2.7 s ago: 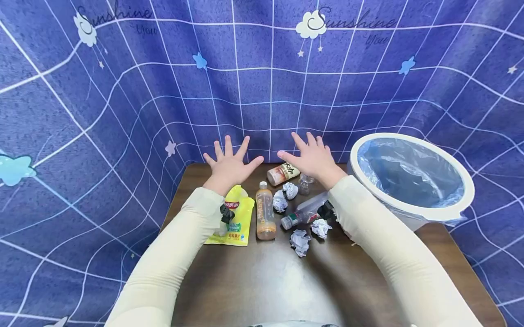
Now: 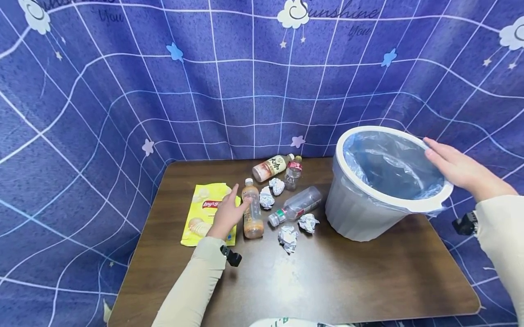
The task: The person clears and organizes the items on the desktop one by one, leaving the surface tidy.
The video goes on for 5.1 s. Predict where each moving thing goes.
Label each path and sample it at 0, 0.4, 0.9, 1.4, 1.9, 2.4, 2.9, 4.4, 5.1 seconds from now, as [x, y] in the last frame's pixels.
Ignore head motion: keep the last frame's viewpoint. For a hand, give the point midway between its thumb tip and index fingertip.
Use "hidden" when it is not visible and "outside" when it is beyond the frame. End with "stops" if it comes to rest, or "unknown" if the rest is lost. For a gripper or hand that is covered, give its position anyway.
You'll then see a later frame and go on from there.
orange drink bottle with white cap: [252, 210] [253, 210] [253, 209] [250, 207] [247, 196] [257, 178] [268, 162] [324, 121] [361, 115]
left hand: [238, 191] [244, 196] [247, 203] [245, 201] [243, 189] [253, 173] [264, 157] [321, 116] [358, 112]

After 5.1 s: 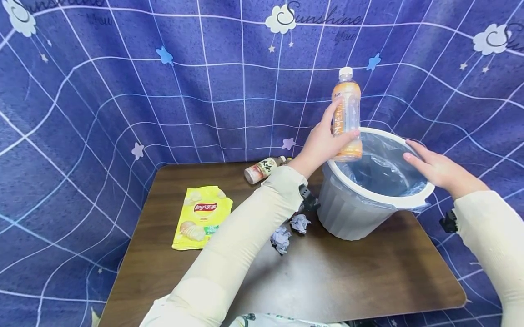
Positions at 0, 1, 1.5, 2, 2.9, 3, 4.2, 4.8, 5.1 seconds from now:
yellow Lay's chip bag: [201, 217] [201, 217] [201, 217] [201, 217] [201, 217] [201, 217] [207, 215] [216, 188] [222, 173]
left hand: [344, 113] [331, 108] [297, 114] [247, 137] [176, 191] [175, 195] [183, 219] [187, 192] [191, 178]

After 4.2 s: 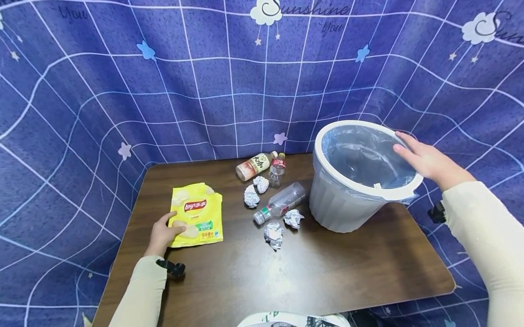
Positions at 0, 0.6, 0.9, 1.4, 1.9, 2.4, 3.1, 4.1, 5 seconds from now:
yellow Lay's chip bag: [196, 215] [202, 189] [207, 173] [220, 152] [238, 134] [260, 118] [307, 103] [345, 121] [353, 158]
left hand: [174, 219] [176, 192] [179, 177] [191, 155] [210, 140] [231, 126] [280, 113] [327, 130] [293, 115]

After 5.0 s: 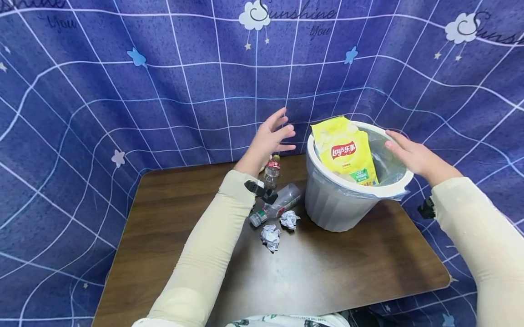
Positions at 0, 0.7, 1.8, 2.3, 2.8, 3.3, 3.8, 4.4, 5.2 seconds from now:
clear bottle with green neck band: [278, 203] [278, 203] [279, 202] [280, 202] [275, 195] [270, 164] [276, 137] [290, 117] [330, 118]
left hand: [284, 117] [251, 151] [260, 207] [261, 211] [255, 202] [247, 174] [251, 149] [263, 131] [302, 129]

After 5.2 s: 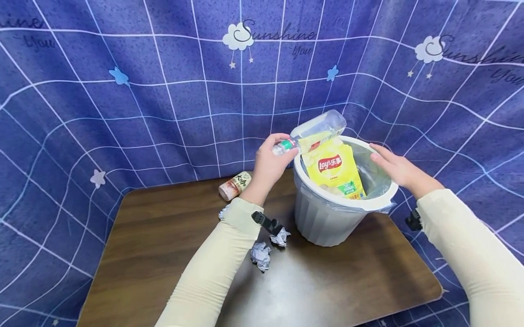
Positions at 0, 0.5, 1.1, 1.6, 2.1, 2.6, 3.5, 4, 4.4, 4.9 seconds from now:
clear bottle with green neck band: [314, 133] [338, 180] stops
tea bottle with cream label: [237, 185] [237, 185] [237, 185] [237, 185] [240, 184] [239, 185] [237, 186] [235, 178] [240, 165] [246, 150]
left hand: [288, 143] [284, 138] [242, 147] [224, 163] [219, 182] [220, 188] [220, 191] [215, 182] [218, 170] [222, 154]

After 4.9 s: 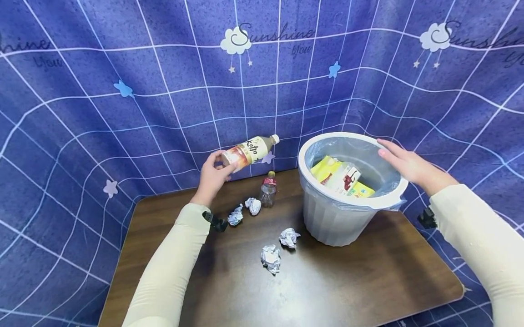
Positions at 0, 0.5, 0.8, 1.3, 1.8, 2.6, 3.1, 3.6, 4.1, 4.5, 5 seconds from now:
tea bottle with cream label: [249, 153] [262, 138] [278, 136] [307, 138] [318, 152] [330, 172] stops
left hand: [226, 158] [235, 145] [249, 142] [276, 142] [289, 140] [267, 141] [262, 158] [265, 178] [269, 194] [269, 195] [266, 198]

